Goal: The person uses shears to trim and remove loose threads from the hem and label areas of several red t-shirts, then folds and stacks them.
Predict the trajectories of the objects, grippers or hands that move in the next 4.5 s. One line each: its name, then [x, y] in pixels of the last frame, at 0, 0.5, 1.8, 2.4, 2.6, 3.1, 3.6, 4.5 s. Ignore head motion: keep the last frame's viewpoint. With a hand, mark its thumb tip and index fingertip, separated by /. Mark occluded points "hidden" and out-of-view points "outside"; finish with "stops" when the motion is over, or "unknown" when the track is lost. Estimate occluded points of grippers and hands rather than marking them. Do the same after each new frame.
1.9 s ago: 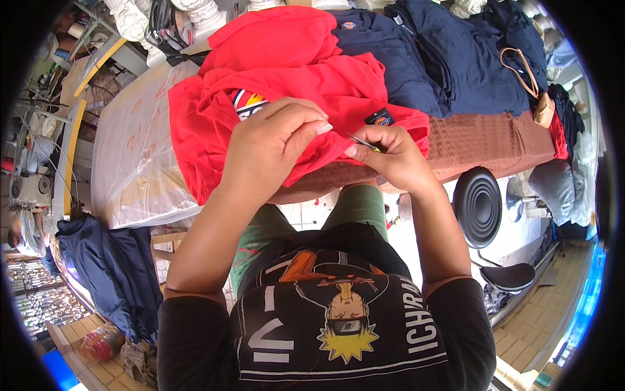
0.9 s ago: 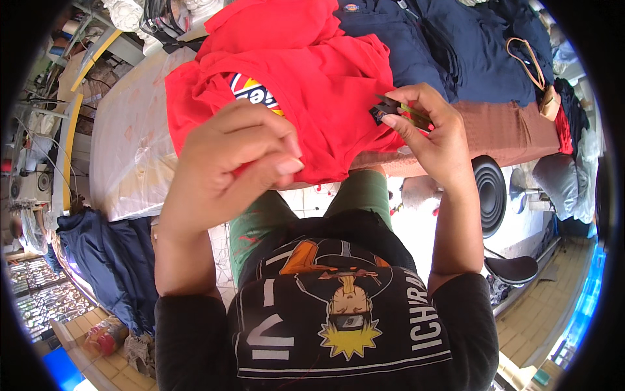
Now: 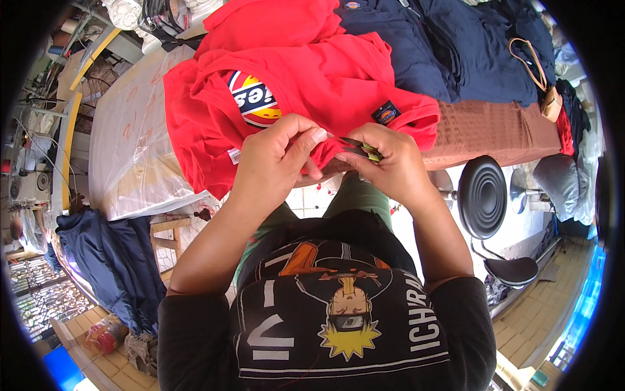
yellow-green thread snips: [363, 150] [379, 142] [370, 147] [366, 148] [377, 140] [382, 143] [382, 145] [370, 147]
left hand: [320, 134]/[319, 139] [324, 133]/[319, 132] [330, 142]/[326, 144] [333, 145]/[330, 145] [326, 145]/[315, 168] [315, 148]/[315, 127] [320, 131]/[321, 134] [323, 141]/[327, 140]
right hand: [343, 160]/[348, 142] [349, 154]/[346, 135] [353, 158]/[352, 147] [353, 163]/[354, 151] [350, 159]/[356, 146] [356, 159]/[361, 147] [365, 162]/[361, 139] [361, 158]/[354, 142]

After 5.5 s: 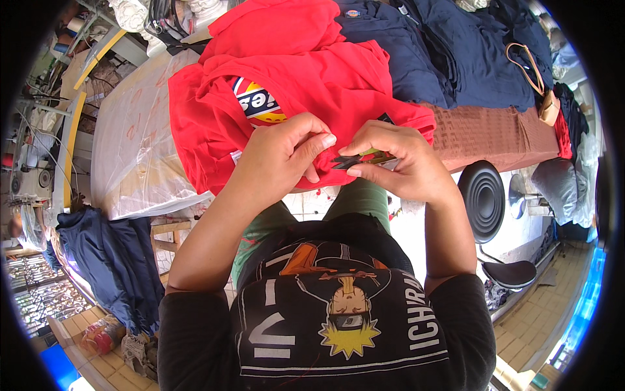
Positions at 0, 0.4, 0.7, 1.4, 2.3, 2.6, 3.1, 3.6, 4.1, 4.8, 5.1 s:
yellow-green thread snips: [361, 159] [370, 149] [368, 148] [368, 151] [383, 114] [381, 118] [398, 105] [372, 150] [377, 141] [382, 150] [399, 122]
left hand: [327, 141]/[324, 144] [329, 141]/[323, 143] [330, 140]/[323, 142] [297, 129]/[299, 117] [339, 162]/[339, 152] [337, 173]/[335, 162] [339, 144]/[335, 142] [336, 138]/[336, 139] [328, 139]/[319, 154] [307, 167]/[327, 147] [277, 102]/[292, 93]
right hand: [357, 169]/[348, 154] [358, 159]/[356, 148] [356, 159]/[351, 148] [347, 163]/[353, 155] [357, 119]/[352, 123] [350, 123]/[349, 125] [387, 113]/[386, 94] [363, 155]/[353, 141] [367, 144]/[359, 129] [347, 180]/[350, 136] [370, 124]/[373, 125]

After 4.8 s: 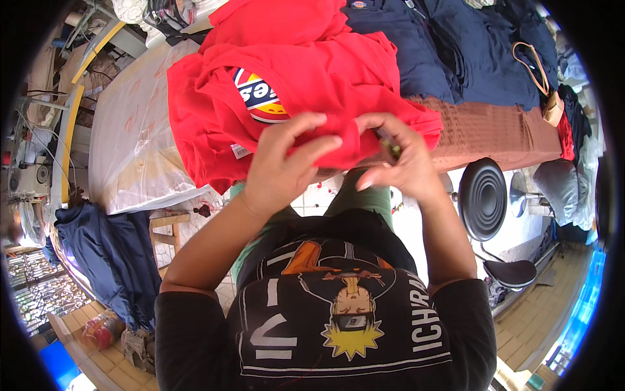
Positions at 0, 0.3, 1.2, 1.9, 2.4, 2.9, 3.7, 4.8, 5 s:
red t-shirt with logo print: [295, 103] [290, 101] [292, 94] [294, 98] [297, 98] [299, 101] [308, 91] [303, 100] [307, 96]
yellow-green thread snips: [391, 146] [408, 117] [406, 123] [381, 130] [371, 130] [394, 120] [495, 59] [397, 118] [364, 124]
left hand: [312, 161]/[334, 140] [283, 92]/[299, 83] [327, 125]/[336, 128] [329, 122]/[327, 111] [324, 105]/[333, 110] [227, 157]/[272, 165] [282, 81]/[279, 71] [377, 206]/[392, 193] [302, 132]/[315, 106]
right hand: [354, 176]/[358, 129] [379, 119]/[381, 119] [367, 118]/[362, 100] [352, 130]/[345, 127] [361, 134]/[371, 120] [378, 126]/[388, 112] [471, 56]/[478, 48] [376, 115]/[366, 101] [364, 125]/[357, 109]

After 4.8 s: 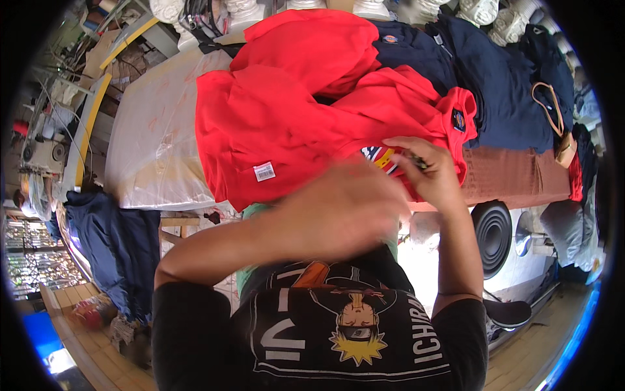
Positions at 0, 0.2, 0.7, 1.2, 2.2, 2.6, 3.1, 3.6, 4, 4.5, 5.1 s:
red t-shirt with logo print: [330, 135] [334, 131] [325, 142] [325, 142] [319, 143] [318, 144] [316, 146] [321, 147] [321, 144] [323, 144] [309, 140]
yellow-green thread snips: [416, 161] [384, 162] [428, 159] [400, 169] [381, 168] [366, 167] [332, 195] [316, 193] [348, 183] [344, 163] [364, 144]
left hand: [387, 248]/[403, 238] [325, 164]/[341, 142] outside [216, 280]/[288, 261] [304, 184]/[299, 164] [297, 193]/[296, 188] [294, 208]/[296, 203] [294, 208]/[297, 202] [296, 165]/[298, 160] [305, 142]/[312, 140] [179, 231]/[188, 224]
right hand: [396, 156]/[389, 142] [383, 163]/[379, 147] [407, 154]/[409, 147] [378, 166]/[381, 152] [361, 168]/[367, 156] [350, 169]/[356, 158] [328, 201]/[324, 187] [322, 197]/[318, 184] [322, 194]/[326, 177] [333, 171]/[339, 159] [346, 146]/[345, 134]

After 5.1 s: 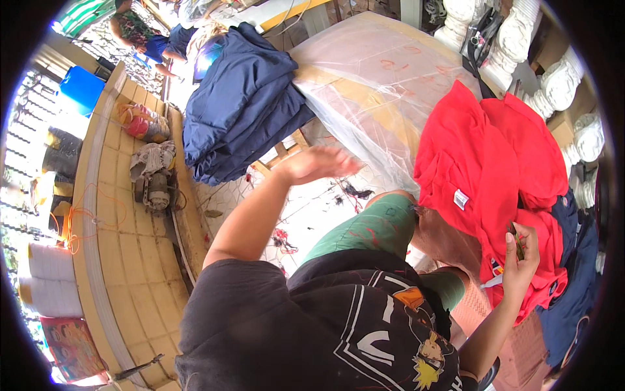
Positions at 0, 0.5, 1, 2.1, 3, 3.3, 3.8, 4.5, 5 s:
red t-shirt with logo print: [488, 200] [488, 200] [496, 218] [497, 220] [504, 222] [503, 221] [507, 222] [507, 225] [494, 212]
yellow-green thread snips: [519, 244] [552, 276] [492, 265] [498, 261] [515, 257] [520, 258] [503, 267] [522, 272] [502, 266]
left hand: [333, 153]/[344, 156] [422, 127]/[421, 118] [471, 240]/[489, 235] [494, 234]/[491, 231] [493, 250]/[494, 245] [496, 241]/[492, 240] [498, 242]/[493, 242] [453, 207]/[459, 192] [486, 242]/[499, 234]
right hand: [511, 235]/[515, 228] [548, 273]/[557, 266] [484, 260]/[490, 251] [488, 253]/[487, 248] [506, 245]/[507, 241] [511, 254]/[520, 246] [497, 268]/[505, 259] [511, 270]/[523, 262] [494, 257]/[502, 252]

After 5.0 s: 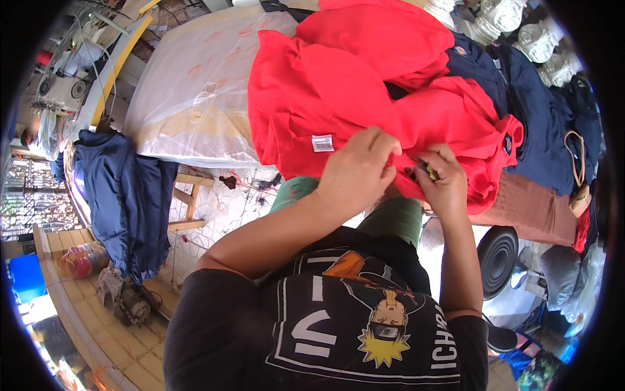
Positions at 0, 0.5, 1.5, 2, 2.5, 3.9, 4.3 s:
red t-shirt with logo print: [376, 127] [388, 130] [387, 132] [392, 119] [441, 111] [396, 145] [396, 149]
yellow-green thread snips: [429, 171] [457, 163] [431, 176] [474, 166] [548, 184] [513, 159] [458, 172]
left hand: [387, 164]/[394, 148] [376, 183]/[393, 145] [382, 152]/[384, 150] [340, 54]/[337, 53] [398, 132]/[399, 93] [390, 115]/[400, 110] [393, 150]/[399, 128]
right hand: [413, 168]/[418, 157] [427, 150]/[431, 139] [420, 182]/[433, 170] [460, 164]/[473, 153] [539, 166]/[549, 162] [494, 149]/[492, 146] [428, 164]/[432, 168]

